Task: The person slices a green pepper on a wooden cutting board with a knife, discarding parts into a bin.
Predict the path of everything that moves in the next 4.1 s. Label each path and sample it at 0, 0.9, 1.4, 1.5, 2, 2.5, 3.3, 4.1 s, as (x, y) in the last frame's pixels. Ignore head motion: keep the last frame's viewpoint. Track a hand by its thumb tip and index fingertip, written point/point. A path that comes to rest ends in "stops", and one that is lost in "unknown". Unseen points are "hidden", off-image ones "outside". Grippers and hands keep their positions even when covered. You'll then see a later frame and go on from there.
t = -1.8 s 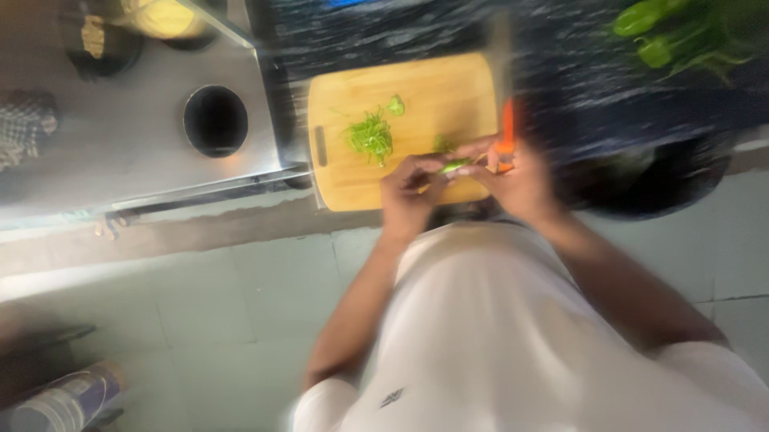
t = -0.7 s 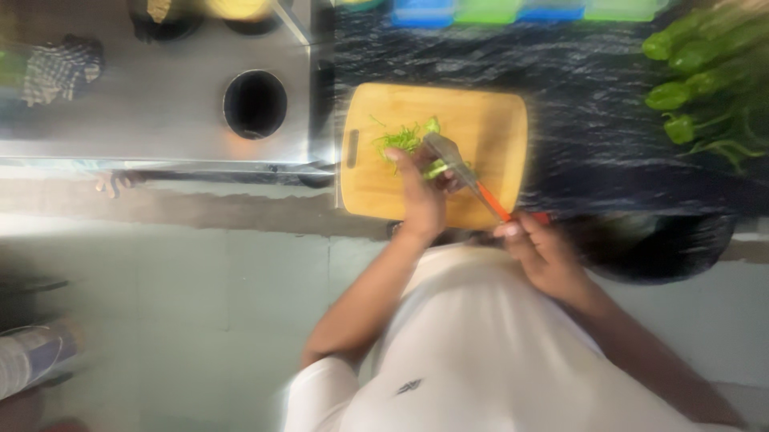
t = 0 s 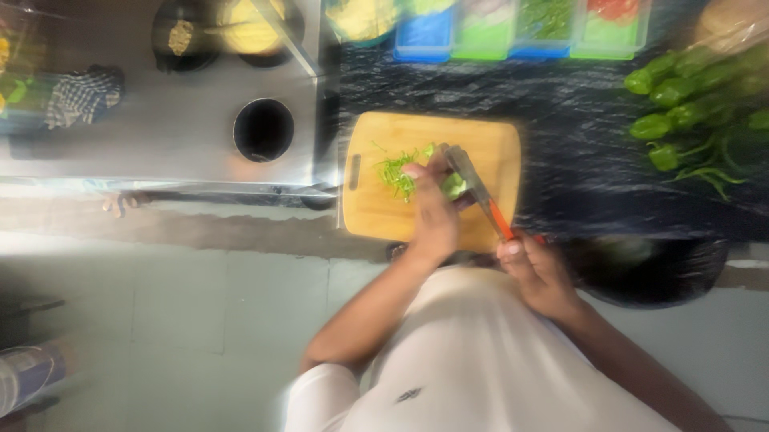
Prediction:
knife with orange handle: (485, 200) (477, 196) (475, 190) (475, 189) (545, 180) (505, 203) (474, 222) (473, 229)
cut green pepper piece: (454, 186) (480, 190) (473, 168) (469, 161) (448, 181) (435, 193) stops
left hand: (414, 173)/(449, 149) (438, 173)/(486, 185) (435, 142)/(478, 168) (434, 141)/(478, 167) (437, 182)/(436, 189) (411, 201)/(411, 207) (440, 201)/(439, 192) (429, 200)/(432, 194)
right hand: (510, 245)/(499, 259) (505, 243)/(499, 266) (500, 221)/(495, 256) (498, 222)/(493, 255) (553, 225)/(545, 244) (518, 240)/(521, 248) (481, 245)/(485, 250) (485, 255)/(483, 258)

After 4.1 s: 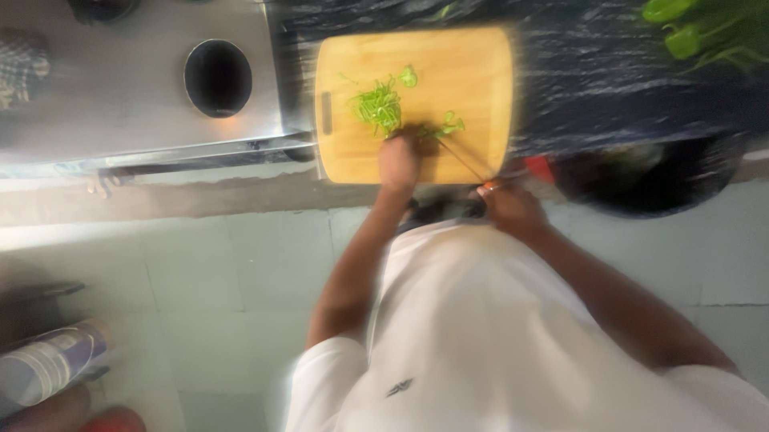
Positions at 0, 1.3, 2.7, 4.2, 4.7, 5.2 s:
knife with orange handle: (469, 167) (513, 160) (661, 196) (663, 208) (603, 138) (572, 156)
left hand: (417, 140)/(419, 133) (449, 143)/(444, 125) (475, 160)/(482, 152) (541, 188)/(546, 181) (439, 145)/(446, 128) (412, 77)/(424, 66)
right hand: (484, 194)/(482, 197) (528, 201)/(532, 206) (640, 242)/(627, 246) (633, 257)/(621, 256) (597, 190)/(587, 195) (570, 200)/(570, 206)

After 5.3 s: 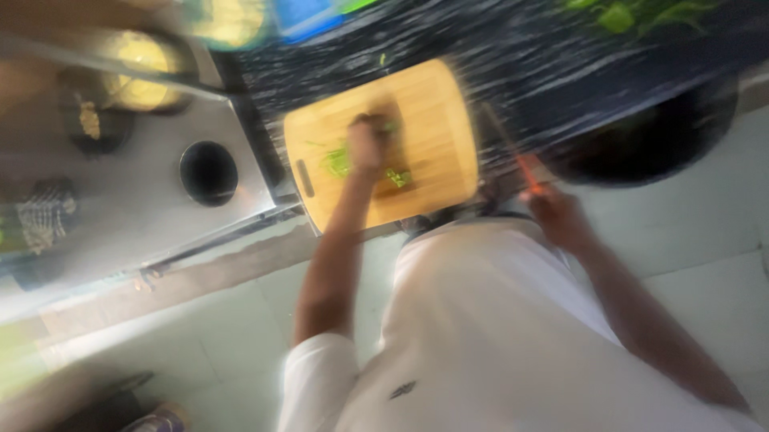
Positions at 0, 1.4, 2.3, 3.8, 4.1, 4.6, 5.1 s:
knife with orange handle: (518, 155) (449, 155) (450, 171) (425, 166) (442, 155) (448, 172) (443, 169)
green pepper end cap: (382, 127) (399, 136) (402, 137) hidden (401, 135) stops
left hand: (383, 137)/(385, 128) (406, 144)/(405, 141) (392, 148)/(397, 143) (400, 154)/(399, 151) (387, 149)/(388, 146) (396, 144)/(399, 137) (398, 147)/(400, 140)
right hand: (531, 198)/(529, 200) (457, 185)/(467, 181) (472, 202)/(475, 205) (440, 188)/(449, 191) (457, 181)/(467, 189) (468, 194)/(471, 199) (460, 194)/(462, 198)

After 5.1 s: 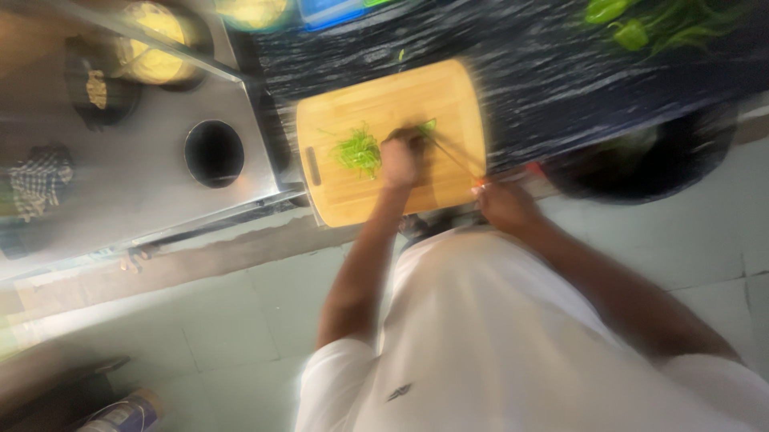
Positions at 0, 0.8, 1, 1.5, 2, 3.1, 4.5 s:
knife with orange handle: (463, 166) (481, 188) (490, 185) (483, 175) (488, 192) (518, 168) (674, 217)
left hand: (420, 140)/(423, 132) (407, 134)/(413, 127) (424, 148)/(433, 126) (438, 158)/(436, 145) (437, 159)/(430, 149) (408, 134)/(402, 120) (584, 235)/(581, 242)
right hand: (478, 192)/(478, 196) (499, 210)/(504, 215) (510, 213)/(517, 218) (500, 202)/(499, 206) (517, 214)/(528, 217) (529, 202)/(533, 205) (652, 279)/(658, 268)

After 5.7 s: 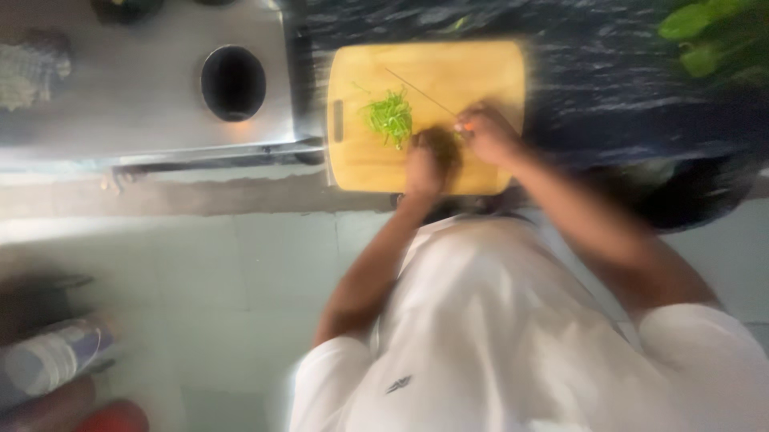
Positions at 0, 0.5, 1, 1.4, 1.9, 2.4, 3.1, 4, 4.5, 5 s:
knife with orange handle: (442, 108) (454, 104) (485, 117) (617, 72) (596, 77) (607, 83) (566, 88) (537, 114) (524, 92) (571, 130)
small green pepper: (698, 59) (698, 59) (698, 59) (698, 59) (660, 60) (584, 74) (487, 92) stops
left hand: (454, 162)/(451, 153) (461, 139)/(462, 132) (457, 159)/(452, 146) (512, 139)/(503, 125) (450, 182)/(448, 183) (544, 125)/(528, 131) (517, 101)/(519, 75) (510, 87)/(517, 78) (507, 86)/(514, 79) (497, 89)/(504, 46)
right hand: (463, 131)/(458, 128) (458, 125)/(463, 126) (486, 131)/(487, 128) (618, 110)/(629, 102) (707, 45)/(738, 16) (627, 110)/(647, 95) (576, 141)/(579, 130) (549, 146)/(544, 151) (531, 147)/(527, 142) (576, 171)/(580, 167)

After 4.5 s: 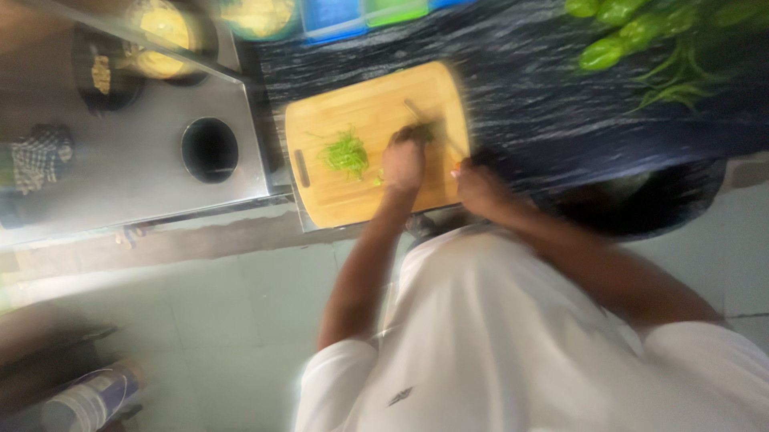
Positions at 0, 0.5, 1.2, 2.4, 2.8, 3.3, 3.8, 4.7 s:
knife with orange handle: (443, 142) (484, 173) (455, 160) (534, 141) (521, 123) stops
small green pepper: (421, 133) (427, 135) (415, 137) (403, 146) (425, 167) (431, 169) hidden hidden
left hand: (420, 141)/(426, 135) (416, 143)/(414, 107) (409, 152)/(413, 137) (401, 162)/(398, 141) (404, 169)/(417, 163) (416, 173)/(422, 154) (478, 199)/(486, 190) (601, 210)/(594, 204)
right hand: (461, 187)/(458, 183) (501, 207)/(505, 203) (471, 186)/(471, 188) (546, 180)/(555, 176) (448, 198)/(449, 180) (429, 193)/(428, 173) (485, 208)/(483, 189) (604, 227)/(588, 230)

